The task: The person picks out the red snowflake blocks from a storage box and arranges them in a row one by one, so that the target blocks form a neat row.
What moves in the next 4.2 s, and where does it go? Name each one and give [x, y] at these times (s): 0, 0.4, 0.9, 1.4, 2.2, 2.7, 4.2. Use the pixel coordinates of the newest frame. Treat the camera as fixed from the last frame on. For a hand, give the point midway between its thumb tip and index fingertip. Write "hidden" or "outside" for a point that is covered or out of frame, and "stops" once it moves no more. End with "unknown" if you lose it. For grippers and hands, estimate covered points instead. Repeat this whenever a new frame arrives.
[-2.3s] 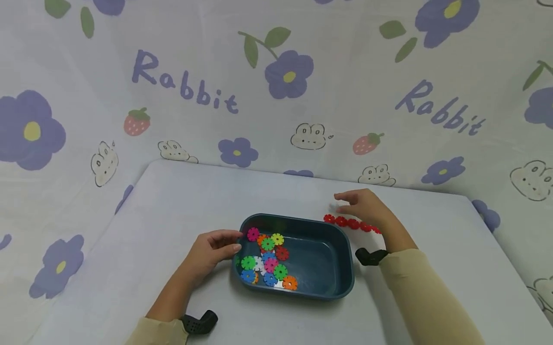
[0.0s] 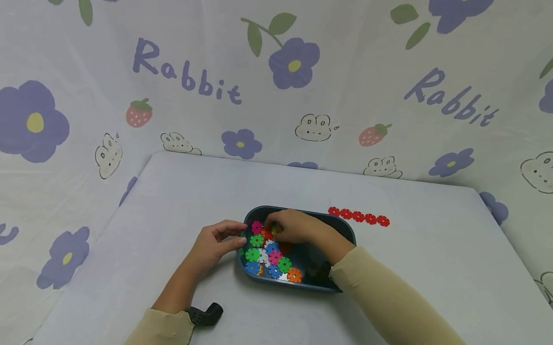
red snowflake block: [267, 235] [268, 233] [270, 236] [266, 234] [331, 198] [393, 201] [395, 221]
right hand: [274, 228] [274, 228] [276, 236] [272, 231] [326, 197] [382, 199] [386, 214]

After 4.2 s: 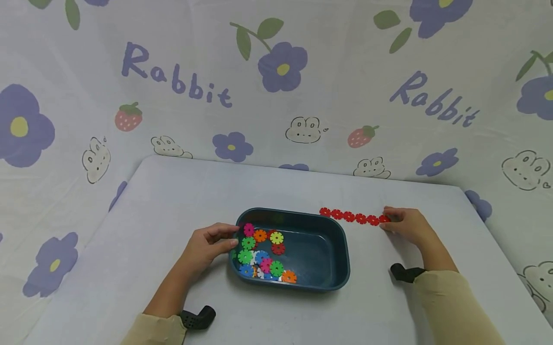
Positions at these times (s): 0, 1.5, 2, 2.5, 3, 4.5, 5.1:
red snowflake block: [278, 249] [278, 249] [278, 248] [278, 246] [277, 226] [391, 199] [398, 217]
right hand: [376, 213] [283, 237] [282, 244] [283, 244] [277, 225] [382, 197] [387, 213]

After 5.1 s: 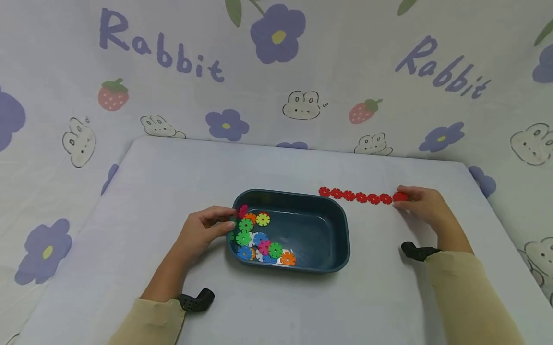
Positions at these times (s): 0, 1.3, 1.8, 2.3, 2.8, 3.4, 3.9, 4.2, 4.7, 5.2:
red snowflake block: hidden hidden hidden hidden hidden hidden [261, 221] [260, 219] [270, 198] [303, 182]
right hand: [388, 193] [387, 193] [331, 174] [276, 203] [269, 216] [268, 224] [266, 224] [263, 216] [271, 197] [303, 184]

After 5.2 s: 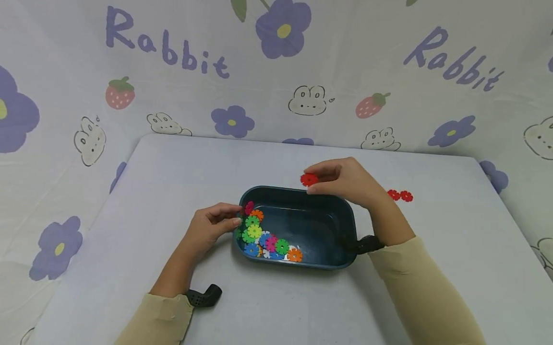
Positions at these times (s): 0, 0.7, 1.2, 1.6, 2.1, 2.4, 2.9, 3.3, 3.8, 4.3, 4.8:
red snowflake block: [309, 179] [427, 181] [425, 192] [422, 197] stops
right hand: [309, 181] [414, 177] [414, 188] [410, 193] [410, 193] [410, 193] [401, 183] [339, 165] [267, 217] [262, 219] [259, 218]

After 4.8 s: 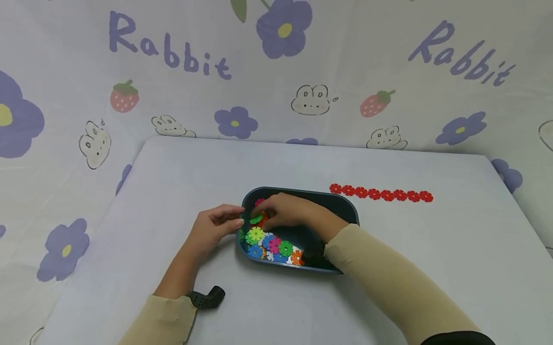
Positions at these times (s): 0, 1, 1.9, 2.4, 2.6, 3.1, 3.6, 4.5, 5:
red snowflake block: [264, 220] [264, 218] [260, 213] [258, 206] [260, 205] [292, 169] [366, 168] [445, 190] [442, 194]
right hand: [263, 219] [265, 213] [263, 215] [265, 208] [268, 206] [296, 169] [363, 160] [431, 184] [431, 189]

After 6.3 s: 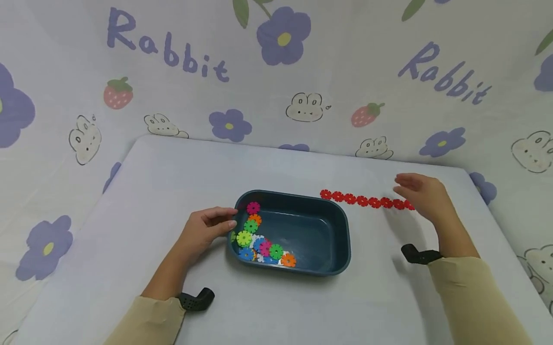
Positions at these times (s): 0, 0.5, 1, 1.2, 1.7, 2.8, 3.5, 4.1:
red snowflake block: hidden hidden [265, 245] [265, 245] [265, 245] [265, 245] [263, 234] [265, 217]
right hand: [387, 182] [290, 215] [271, 225] [271, 232] [263, 239] [263, 222] [268, 230] [265, 215]

